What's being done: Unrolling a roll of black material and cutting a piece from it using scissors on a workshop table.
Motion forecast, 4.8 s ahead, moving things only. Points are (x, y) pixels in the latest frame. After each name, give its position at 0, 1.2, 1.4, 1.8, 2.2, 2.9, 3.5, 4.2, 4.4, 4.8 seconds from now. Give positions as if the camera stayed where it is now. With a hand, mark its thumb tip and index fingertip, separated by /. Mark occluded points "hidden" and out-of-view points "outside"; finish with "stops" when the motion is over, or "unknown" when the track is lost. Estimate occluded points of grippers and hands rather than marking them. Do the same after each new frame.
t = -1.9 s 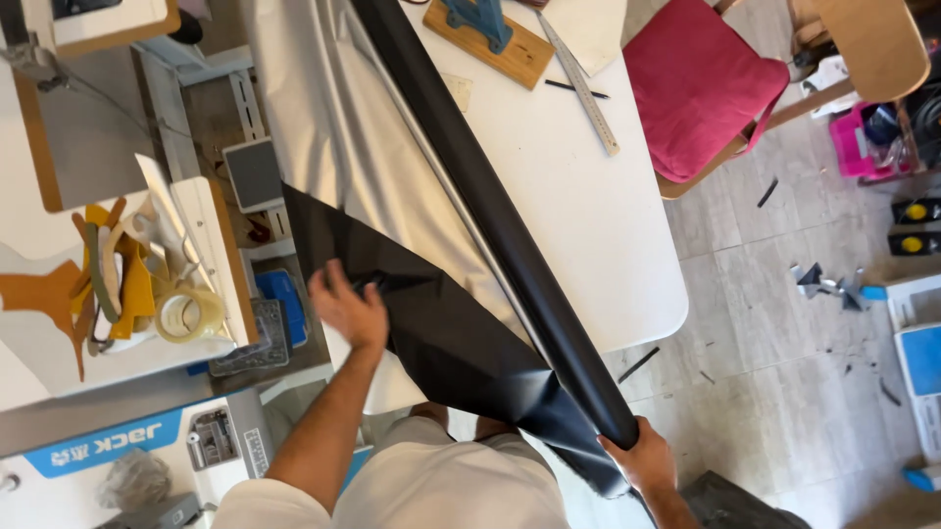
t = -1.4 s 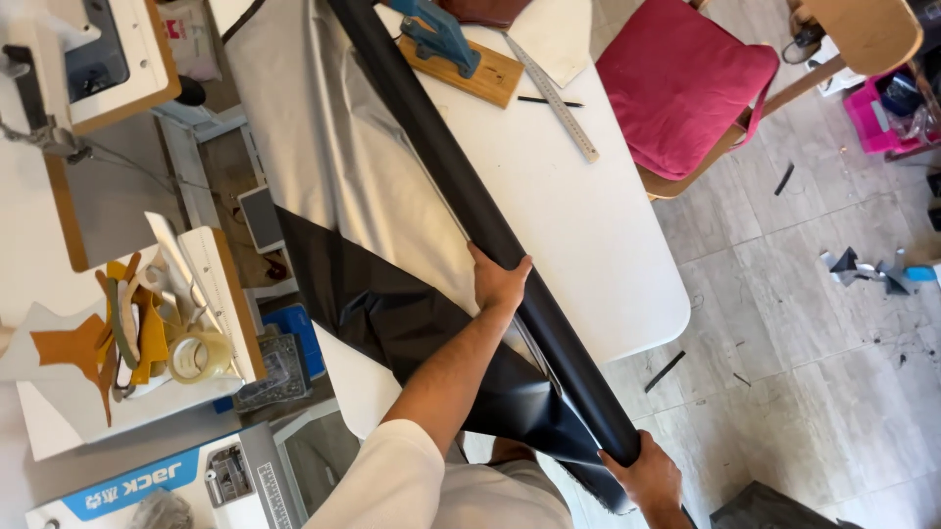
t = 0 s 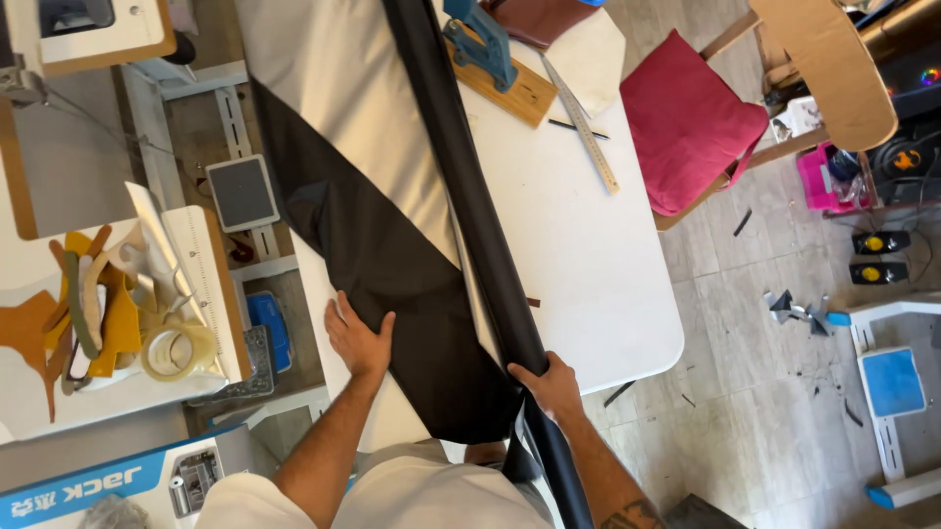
roll of black and silver fabric: (419, 220) (418, 285) (406, 315) (410, 325) (410, 327) (418, 329) (434, 368) (446, 355) (441, 356) (442, 341)
left hand: (392, 315)/(339, 292) (358, 422)/(306, 399) (289, 435)/(253, 415) (371, 447)/(313, 444) (359, 466)/(318, 446) (373, 462)/(350, 434) (380, 506)/(373, 504) (387, 494)/(380, 489) (393, 494)/(386, 491) (409, 492)/(391, 493)
right hand: (506, 366)/(534, 368) (509, 340)/(545, 335) (507, 348)/(544, 339) (512, 359)/(543, 322) (446, 398)/(438, 393) (498, 466)/(487, 468) outside (509, 479)/(517, 482) stops

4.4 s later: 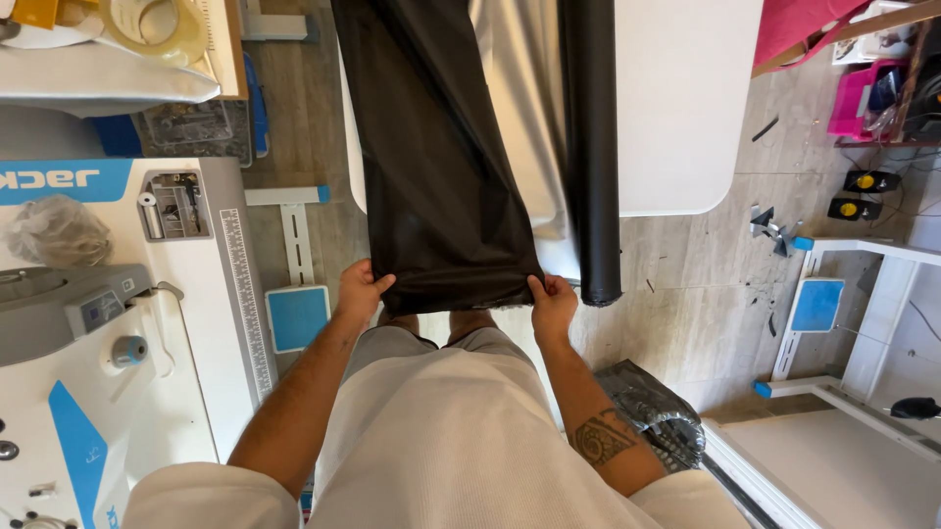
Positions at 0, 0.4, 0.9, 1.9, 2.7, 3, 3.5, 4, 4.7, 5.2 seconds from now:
roll of black and silver fabric: (482, 140) (484, 124) (484, 54) (462, 51) (454, 37) (433, 15) outside outside (459, 40) (450, 31)
left hand: (401, 275)/(392, 271) (419, 274)/(399, 273) (353, 177)/(327, 158) outside outside outside outside outside outside (370, 57)/(351, 32)
right hand: (531, 279)/(536, 284) (525, 276)/(527, 294) (530, 286)/(533, 281) (531, 294)/(540, 296) (520, 288)/(522, 291) (518, 292)/(515, 293) (489, 277)/(482, 285) (494, 277)/(487, 289) (502, 282)/(494, 290) (486, 279)/(485, 289)

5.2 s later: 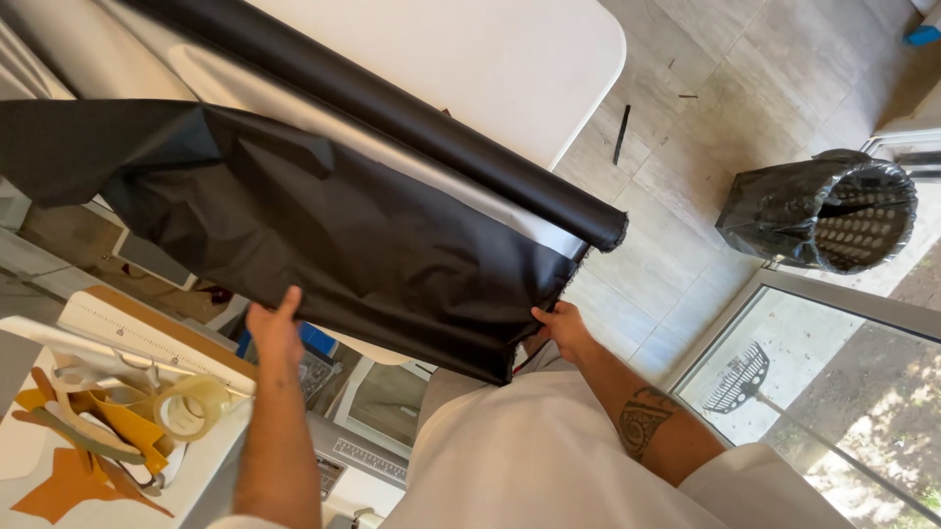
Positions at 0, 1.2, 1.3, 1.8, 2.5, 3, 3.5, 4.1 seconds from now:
roll of black and silver fabric: (324, 176) (404, 229) (401, 225) (330, 179) (64, 45) stops
left hand: (297, 282)/(274, 279) (491, 398)/(492, 391) (490, 398)/(489, 390) (484, 387)/(483, 381) (713, 190)/(709, 191) outside outside outside
right hand: (526, 304)/(536, 308) (547, 294)/(552, 287) (551, 299)/(555, 294) (697, 323)/(701, 328) (875, 173)/(859, 177) outside outside outside

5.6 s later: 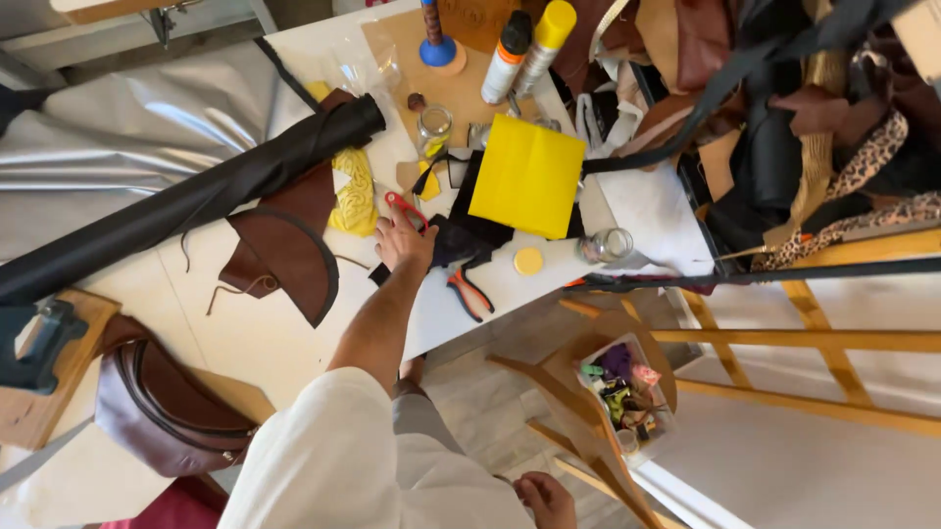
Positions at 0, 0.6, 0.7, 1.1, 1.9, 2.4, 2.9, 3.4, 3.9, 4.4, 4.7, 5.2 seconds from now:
roll of black and silver fabric: (154, 176) (154, 176) (154, 176) (154, 176) (154, 176) (154, 176) (154, 176) (154, 176) (154, 176) (154, 176) (154, 176) outside
red-handled scissors: (409, 212) (424, 248) (438, 299) outside outside outside outside outside outside outside outside outside
left hand: (436, 227)/(391, 204) (438, 276)/(419, 240) (449, 318)/(446, 301) outside/(442, 528) outside outside outside outside outside outside outside outside
right hand: (526, 477)/(522, 476) (521, 379)/(518, 381) (513, 373)/(507, 374) (458, 524)/(440, 511) outside outside outside outside outside outside outside outside

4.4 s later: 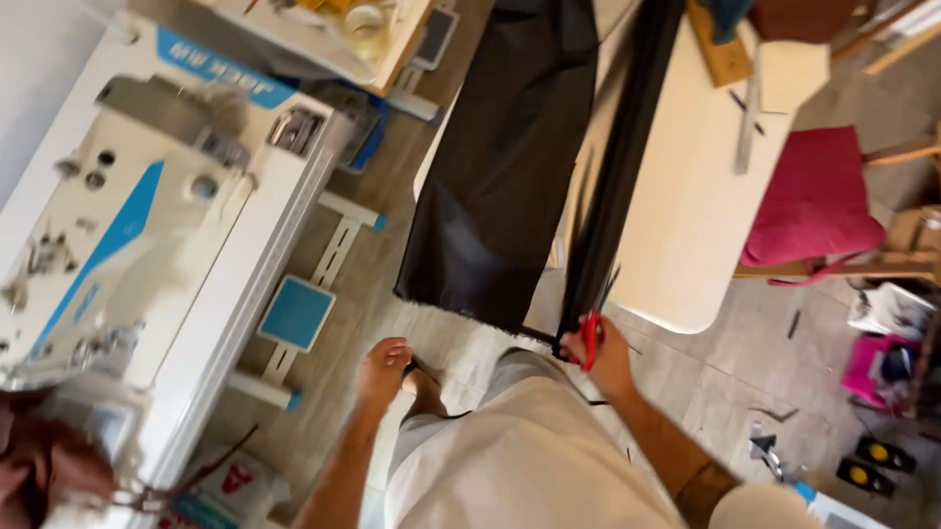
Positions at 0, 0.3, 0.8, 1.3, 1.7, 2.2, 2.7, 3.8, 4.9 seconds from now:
roll of black and silver fabric: (544, 147) (544, 147) (543, 147) (544, 173) (542, 185) (536, 186) (523, 190) (518, 184) (512, 178)
red-handled scissors: (594, 319) (549, 347) (514, 368) (499, 384) (521, 355) (536, 340) (538, 339) (533, 335) (527, 405)
left hand: (408, 352)/(405, 342) (396, 309)/(387, 294) (428, 289)/(407, 264) (399, 285)/(403, 274) (398, 284)/(403, 278) (396, 295)/(393, 279) (412, 284)/(408, 269) (390, 290)/(394, 279) (411, 289)/(402, 279)
right hand: (556, 341)/(575, 326) (522, 360)/(550, 341) (495, 373)/(519, 360) (471, 378)/(494, 382) (498, 334)/(522, 353) (510, 327)/(536, 343) (510, 325)/(536, 342) (507, 321)/(531, 336) (501, 389)/(525, 400)

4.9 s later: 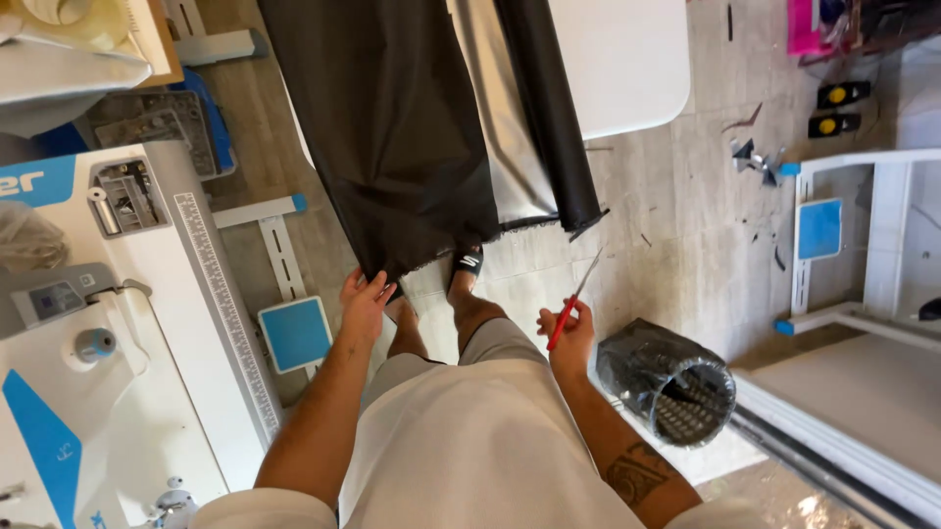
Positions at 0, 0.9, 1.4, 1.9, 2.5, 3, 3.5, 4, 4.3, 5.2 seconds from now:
roll of black and silver fabric: (434, 118) (434, 143) (445, 156) (449, 158) (453, 161) (459, 156) (464, 146) (460, 149) (459, 154) (460, 159)
red-handled scissors: (572, 301) (610, 284) (579, 294) (549, 310) (548, 308) (562, 269) (551, 215) (541, 218) (530, 235) (528, 219)
left hand: (386, 267)/(368, 260) (482, 232)/(467, 238) (488, 234)/(473, 240) (495, 235)/(478, 241) (495, 232)/(479, 238) (497, 231)/(483, 239) (461, 236)/(448, 246) (368, 258)/(378, 267) (366, 258)/(378, 265) (367, 268)/(369, 264)
right hand: (540, 305)/(566, 295) (594, 311)/(602, 283) (572, 322)/(571, 295) (551, 338)/(546, 325) (544, 336)/(541, 325) (538, 293)/(548, 269) (515, 235)/(538, 217) (507, 237)/(529, 220) (497, 246)/(517, 238) (497, 230)/(522, 221)

